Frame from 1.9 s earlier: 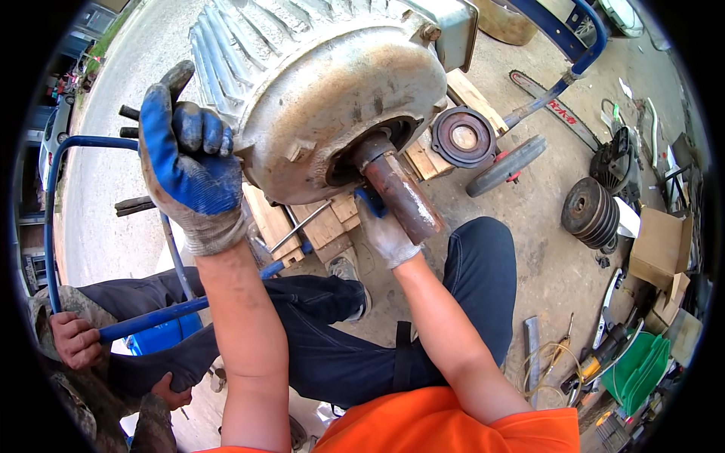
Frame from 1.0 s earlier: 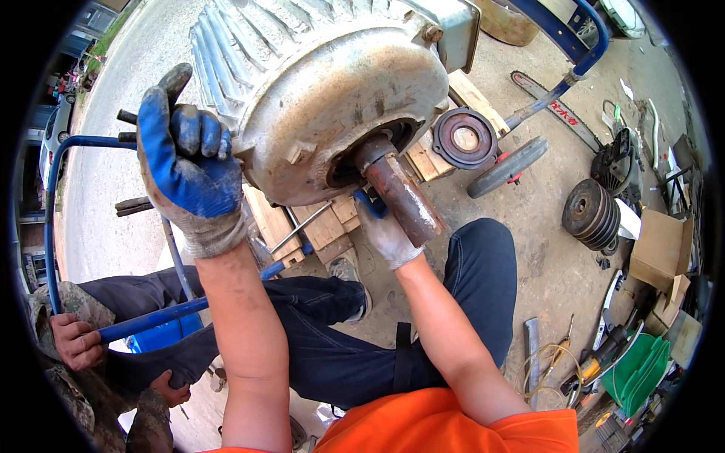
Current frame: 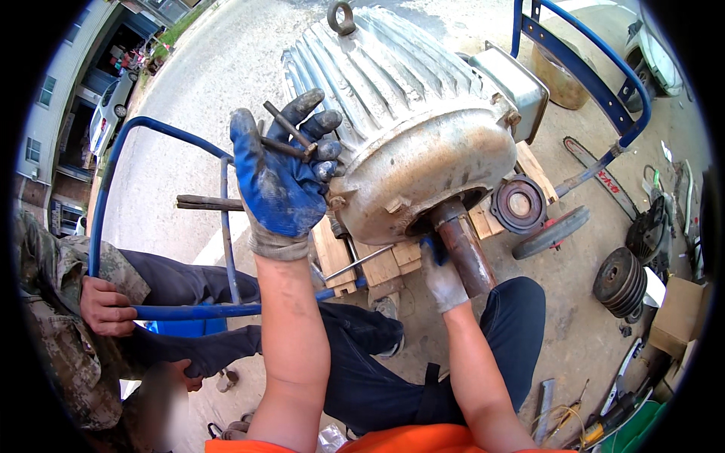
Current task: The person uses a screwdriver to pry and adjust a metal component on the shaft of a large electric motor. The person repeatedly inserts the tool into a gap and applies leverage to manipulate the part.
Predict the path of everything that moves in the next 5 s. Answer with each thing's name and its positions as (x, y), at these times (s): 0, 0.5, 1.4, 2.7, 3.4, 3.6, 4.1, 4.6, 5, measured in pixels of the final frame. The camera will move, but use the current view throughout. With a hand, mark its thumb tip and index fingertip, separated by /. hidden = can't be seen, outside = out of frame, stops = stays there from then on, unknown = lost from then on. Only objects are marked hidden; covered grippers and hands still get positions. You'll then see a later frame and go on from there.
bunch of long dark bolts: (290, 138) (286, 136) (282, 137) (279, 136) (277, 136) stops
right hand: (423, 245)/(432, 228) (422, 244)/(427, 230) (419, 239)/(428, 223) (422, 241)/(425, 228) (422, 239)/(424, 229) (425, 239)/(419, 237) stops

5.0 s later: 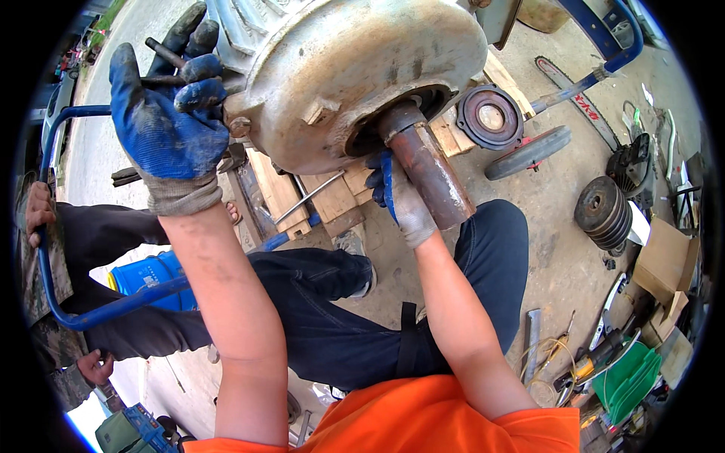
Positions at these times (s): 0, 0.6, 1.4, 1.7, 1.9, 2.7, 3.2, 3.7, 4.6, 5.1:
screwdriver with dark handle: hidden hidden (579, 343) (579, 343) (524, 339) hidden (632, 368) (521, 278) (435, 201) (410, 174)
bunch of long dark bolts: (165, 68) (163, 71) (459, 207) (489, 207) (497, 225) hidden hidden hidden hidden hidden
left hand: (118, 58)/(197, 12) (122, 54)/(197, 14) (456, 226)/(466, 211) (483, 224)/(474, 240) (503, 253)/(500, 234) (398, 184)/(400, 181) (370, 183)/(382, 168) (380, 197)/(380, 170) (358, 170)/(370, 159) (372, 201)/(370, 160)
right hand: (378, 166)/(374, 163) (390, 159)/(380, 153) (508, 291)/(520, 260) (513, 326)/(520, 328) (493, 354)/(496, 353) (470, 315)/(486, 279) (453, 297)/(470, 260) (429, 265)/(450, 222) (409, 239)/(433, 184) (403, 222)/(425, 170)

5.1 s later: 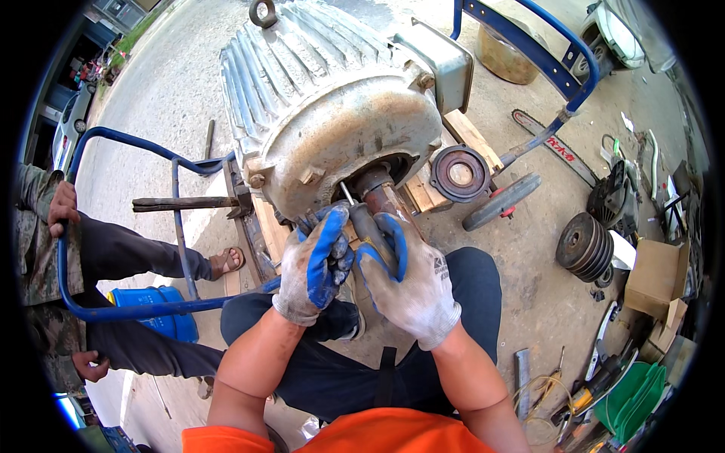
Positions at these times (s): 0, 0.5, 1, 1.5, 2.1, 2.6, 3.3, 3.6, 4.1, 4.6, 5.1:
bunch of long dark bolts: hidden hidden hidden (307, 264) (283, 257) hidden hidden hidden hidden hidden hidden
long dark bolt: hidden hidden hidden hidden (460, 216) (422, 180) (420, 177) (416, 172) (414, 167) stops
left hand: (350, 244)/(349, 212) (341, 245)/(336, 210) (331, 232)/(335, 214) (299, 242)/(331, 237) (308, 237)/(332, 227) (360, 234)/(367, 220) (369, 227)/(368, 215) (372, 230)/(370, 216) stops
right hand: (370, 257)/(389, 218) (360, 248)/(384, 207) (351, 244)/(380, 200) (378, 287)/(411, 228) (456, 251)/(454, 239) (427, 199)/(439, 197) (423, 191)/(436, 183) (414, 191)/(432, 178) (411, 178)/(424, 172) (414, 177)/(424, 169) (414, 175)/(424, 166)

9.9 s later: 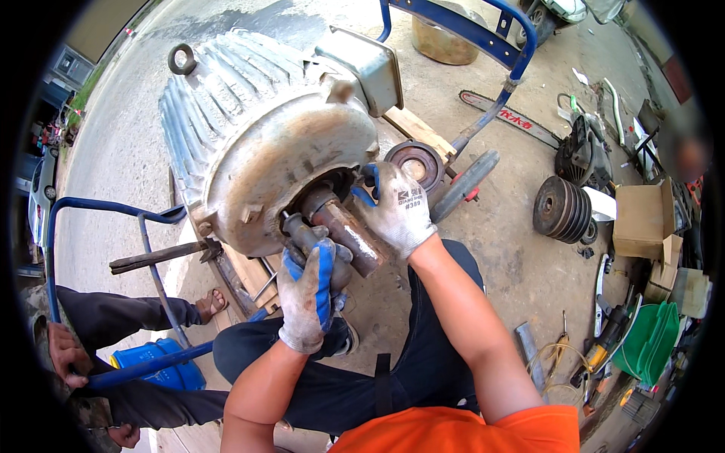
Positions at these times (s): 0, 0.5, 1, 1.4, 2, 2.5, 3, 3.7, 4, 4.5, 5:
left hand: (321, 243)/(323, 235) (321, 242)/(324, 236) (322, 246)/(324, 239) (322, 248)/(322, 240) (342, 262)/(328, 231) (337, 254)/(332, 230) (322, 246)/(334, 235) (318, 241)/(331, 233) (329, 247)/(331, 232) (351, 271)/(326, 229) (321, 242)/(334, 233)

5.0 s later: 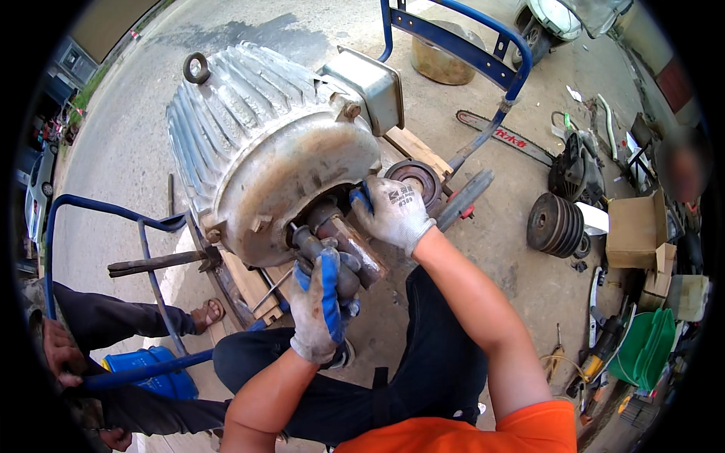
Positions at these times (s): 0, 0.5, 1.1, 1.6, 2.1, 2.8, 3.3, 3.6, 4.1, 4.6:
bunch of long dark bolts: hidden hidden hidden hidden hidden hidden (283, 270) (294, 283) (311, 301) (332, 272)
left hand: (325, 255)/(337, 247) (342, 270)/(331, 246) (341, 276)/(334, 251) (327, 260)/(337, 254) (360, 309)/(338, 254) (350, 304)/(330, 258) (305, 278)/(311, 260) (316, 261)/(336, 249) (305, 286)/(318, 278) (336, 276)/(346, 267)
right hand: (359, 200)/(371, 191) (356, 201)/(371, 191) (357, 199)/(370, 189) (362, 203)/(374, 195) (358, 203)/(374, 197) (358, 204)/(372, 198) (372, 211)/(383, 203) (358, 198)/(370, 191) (420, 240)/(410, 242) (349, 289)/(342, 281)

